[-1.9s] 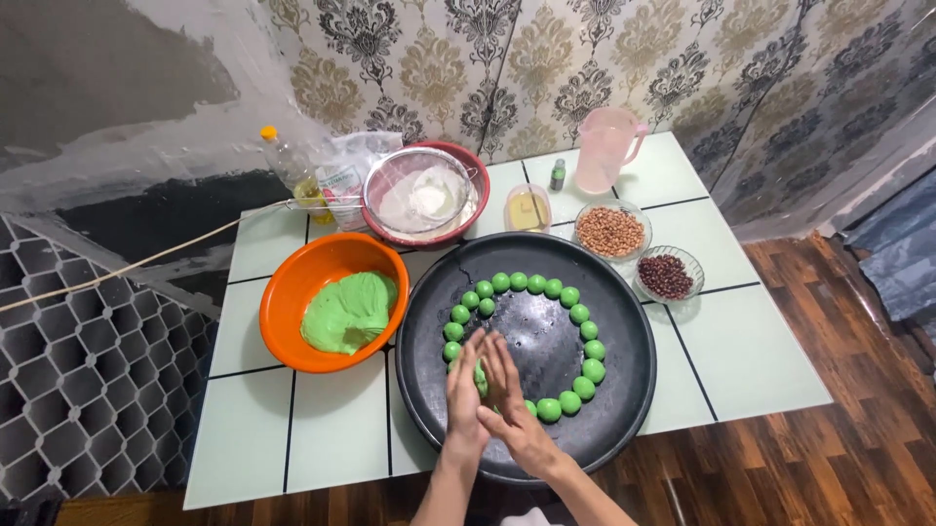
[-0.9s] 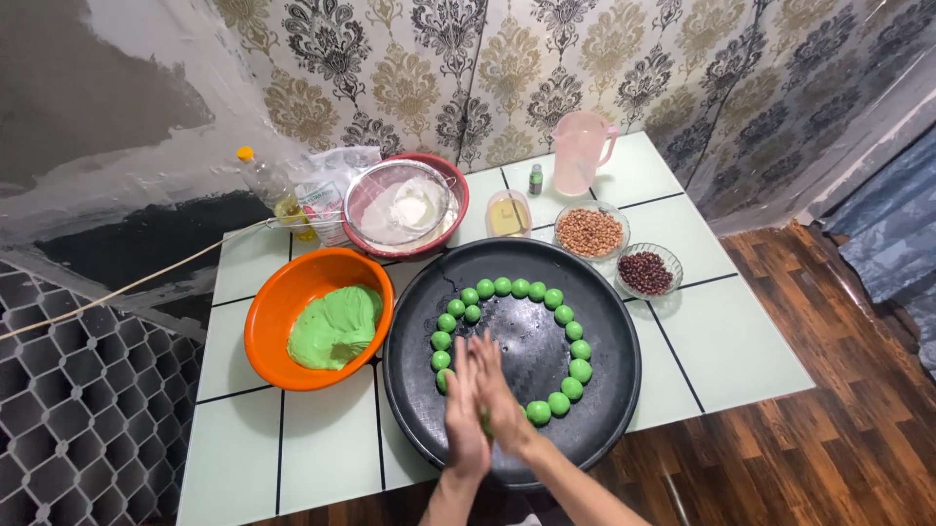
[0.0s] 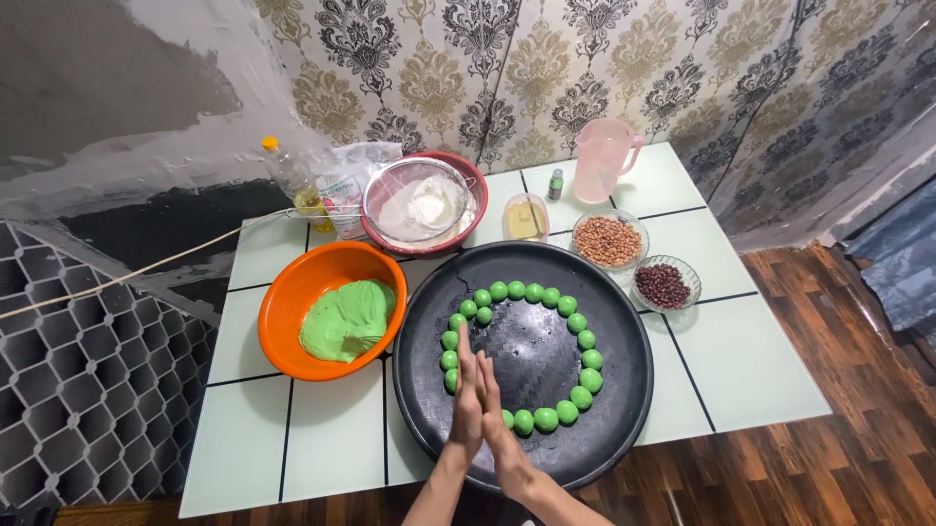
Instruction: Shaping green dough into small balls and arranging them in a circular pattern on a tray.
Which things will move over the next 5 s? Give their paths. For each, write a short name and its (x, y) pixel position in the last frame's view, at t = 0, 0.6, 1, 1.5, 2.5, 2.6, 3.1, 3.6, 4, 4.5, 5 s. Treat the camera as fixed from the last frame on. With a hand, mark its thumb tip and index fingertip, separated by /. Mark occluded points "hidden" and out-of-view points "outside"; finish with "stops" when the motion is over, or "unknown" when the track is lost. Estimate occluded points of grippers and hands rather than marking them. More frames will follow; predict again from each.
green dough ball: (490, 407) (487, 398) (509, 394) (491, 406) (504, 400) (513, 401) (517, 389) (521, 379) (496, 371) (508, 356) (475, 388)
left hand: (463, 360)/(459, 324) (469, 375)/(455, 323) (508, 408)/(498, 357) (474, 390)/(471, 339) (499, 410)/(485, 354) (517, 430)/(503, 366) (505, 406)/(503, 358) (529, 395)/(521, 362) (465, 363)/(509, 360) (458, 378)/(514, 349) (460, 356)/(462, 328)
right hand: (523, 336)/(525, 300) (496, 405)/(490, 352) (522, 342)/(523, 305) (531, 340)/(532, 302) (525, 360)/(528, 313) (534, 341)/(536, 301) (494, 404)/(492, 360) (579, 309)/(563, 289) (503, 374)/(500, 345) (505, 371)/(508, 330) (492, 424)/(489, 372)

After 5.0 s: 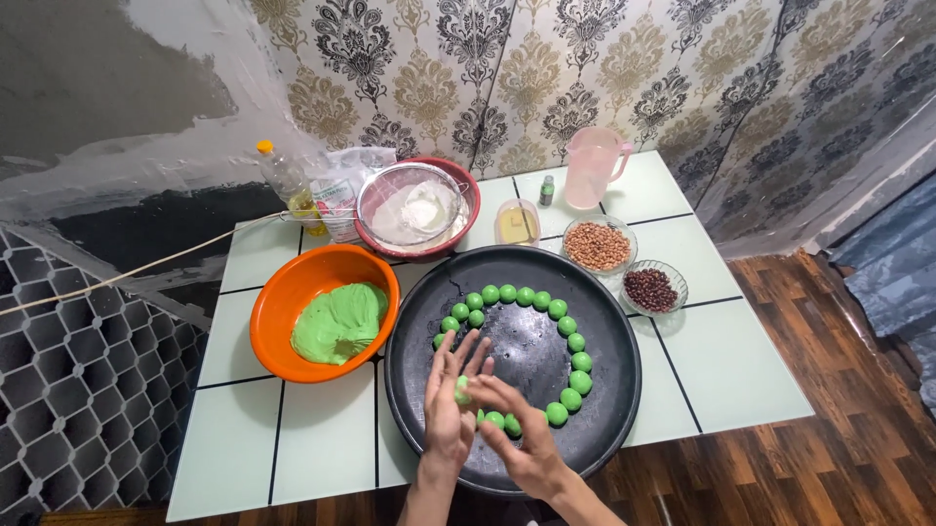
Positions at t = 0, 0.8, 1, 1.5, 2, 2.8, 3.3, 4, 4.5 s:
green dough ball: (462, 390) (470, 425) (472, 434) hidden hidden (506, 382) (482, 380) (531, 416) (543, 422)
left hand: (448, 358)/(451, 332) (465, 402)/(476, 353) (437, 391)/(448, 334) (479, 406)/(486, 348) (499, 398)/(505, 354) (516, 385)/(520, 366) (487, 371)/(485, 342) (340, 326)/(346, 317) (341, 337)/(348, 329)
right hand: (478, 425)/(476, 373) (484, 375)/(481, 324) (473, 391)/(472, 335) (505, 376)/(501, 321) (530, 367)/(537, 315) (582, 314)/(579, 293) (523, 347)/(511, 339) (529, 400)/(527, 385) (536, 404)/(536, 391)

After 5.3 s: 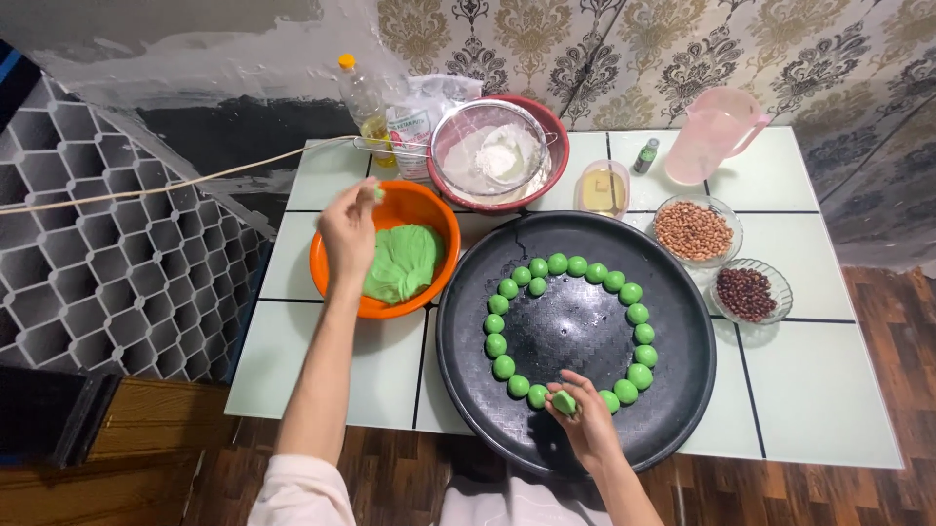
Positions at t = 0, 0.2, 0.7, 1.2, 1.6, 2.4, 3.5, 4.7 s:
green dough ball: (563, 402) (561, 356) (559, 346) (560, 346) (543, 359) (524, 372) hidden (553, 385)
left hand: (374, 193)/(384, 188) (465, 293)/(498, 261) (539, 362)/(542, 313) (567, 357)/(554, 324) (540, 351)/(545, 340) (502, 328)/(528, 364) (535, 418)/(551, 387) (545, 368)/(553, 306)
right hand: (566, 383)/(563, 372) (585, 347)/(583, 333) (570, 344)/(589, 320) (549, 355)/(577, 317) (540, 383)/(562, 338) (558, 380)/(569, 358) (555, 357)/(567, 306) (589, 329)/(591, 285)

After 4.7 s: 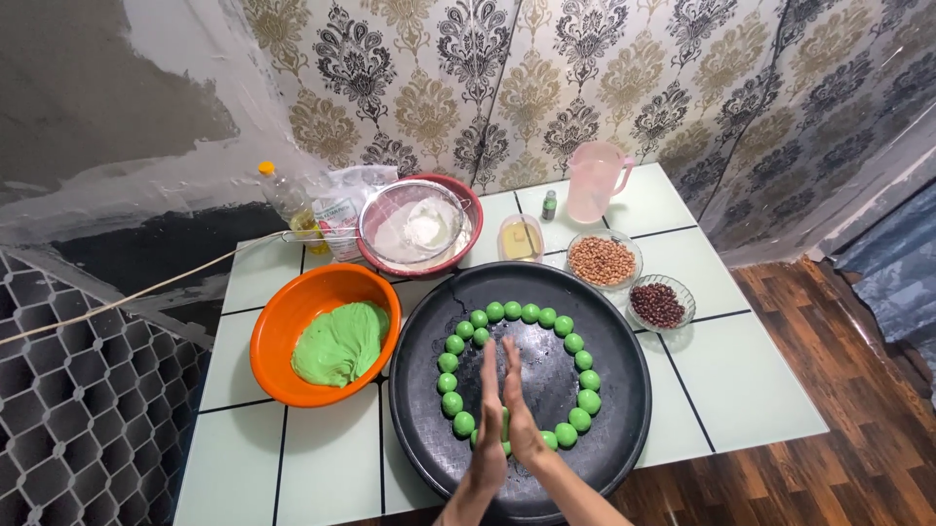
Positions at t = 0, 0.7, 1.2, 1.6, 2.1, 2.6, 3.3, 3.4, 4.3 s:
green dough ball: (505, 424) (522, 424) (534, 424) (474, 405) (479, 419) (486, 436) (521, 424) (527, 422) (553, 408)
left hand: (489, 405)/(490, 348) (512, 443)/(505, 375) (532, 426)/(542, 385) (451, 378)/(478, 422) (451, 401)/(456, 357) (466, 405)/(459, 348) (498, 419)/(490, 358) (522, 446)/(516, 375) (572, 501)/(547, 401)
right hand: (526, 362)/(523, 324) (530, 371)/(524, 329) (584, 369)/(581, 333) (548, 381)/(539, 370) (480, 457)/(473, 388) (514, 387)/(518, 336) (544, 398)/(527, 348) (539, 373)/(554, 324) (583, 334)/(581, 308)

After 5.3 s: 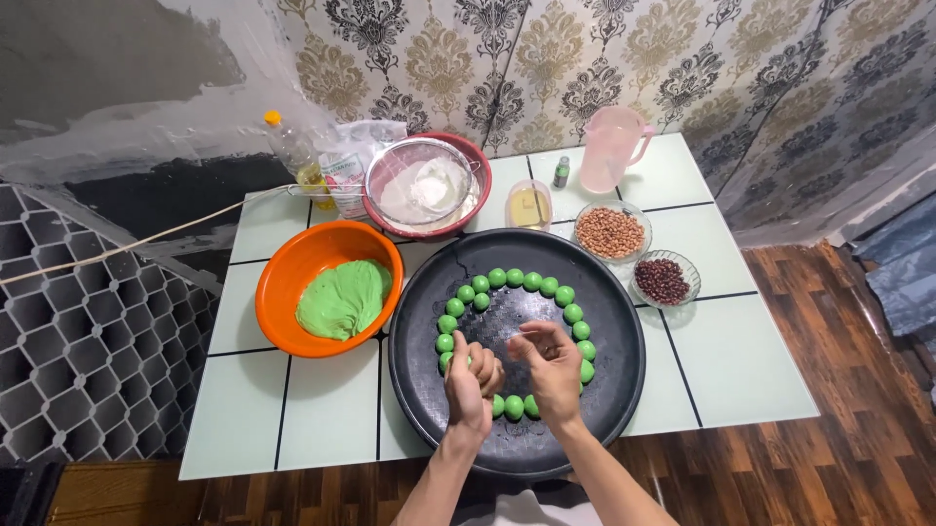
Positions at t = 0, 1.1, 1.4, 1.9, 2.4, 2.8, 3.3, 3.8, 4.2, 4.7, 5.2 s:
green dough ball: (469, 361) (506, 395) (489, 397) (515, 368) (523, 376) (503, 385) (532, 377) (534, 366) (535, 358) (498, 366) (508, 369)
left hand: (457, 333)/(474, 378) (485, 380)/(508, 342) (457, 354)/(456, 298) (504, 378)/(505, 312) (516, 385)/(511, 334) (479, 372)/(483, 310) (529, 420)/(524, 341) (492, 340)/(486, 291) (543, 401)/(524, 331) (484, 336)/(475, 286) (522, 362)/(525, 349)
right hand: (512, 338)/(521, 329) (511, 344)/(524, 293) (508, 384)/(514, 329) (538, 323)/(542, 279) (540, 332)/(552, 281) (537, 336)/(544, 291) (554, 320)/(560, 275) (516, 381)/(513, 316) (561, 298)/(568, 262) (466, 369)/(511, 312) (554, 312)/(546, 281)

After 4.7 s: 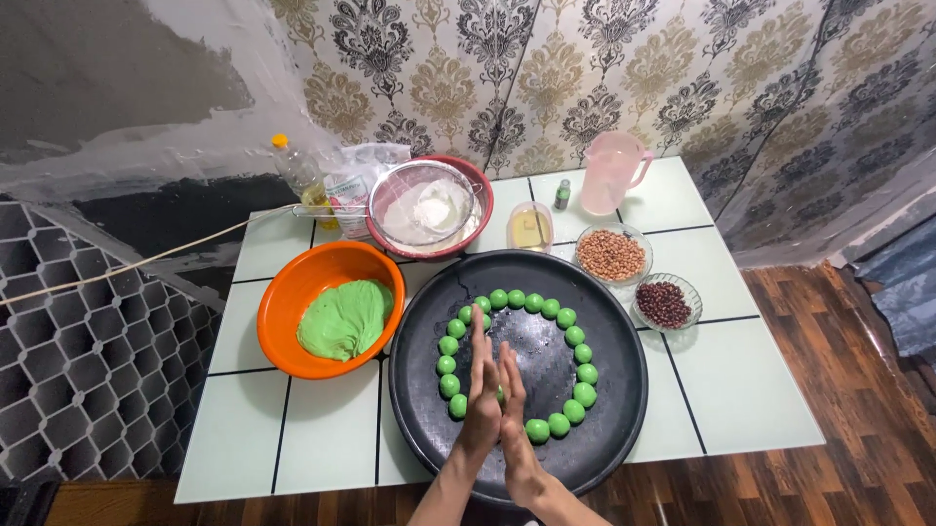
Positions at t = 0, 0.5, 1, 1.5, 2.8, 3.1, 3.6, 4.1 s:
green dough ball: (499, 393) (508, 394) (496, 359) (535, 362) (528, 402) (508, 403) stops
left hand: (485, 363)/(476, 310) (522, 388)/(526, 374) (507, 381)/(507, 361) (504, 355)/(494, 315) (518, 411)/(521, 340) (488, 364)/(491, 309) (533, 406)/(527, 340) (500, 371)/(495, 319)
right hand: (466, 394)/(512, 337) (555, 339)/(547, 308) (493, 362)/(499, 327) (528, 347)/(534, 310) (543, 362)/(545, 310) (539, 355)/(544, 303) (549, 325)/(547, 286) (534, 402)/(534, 348)

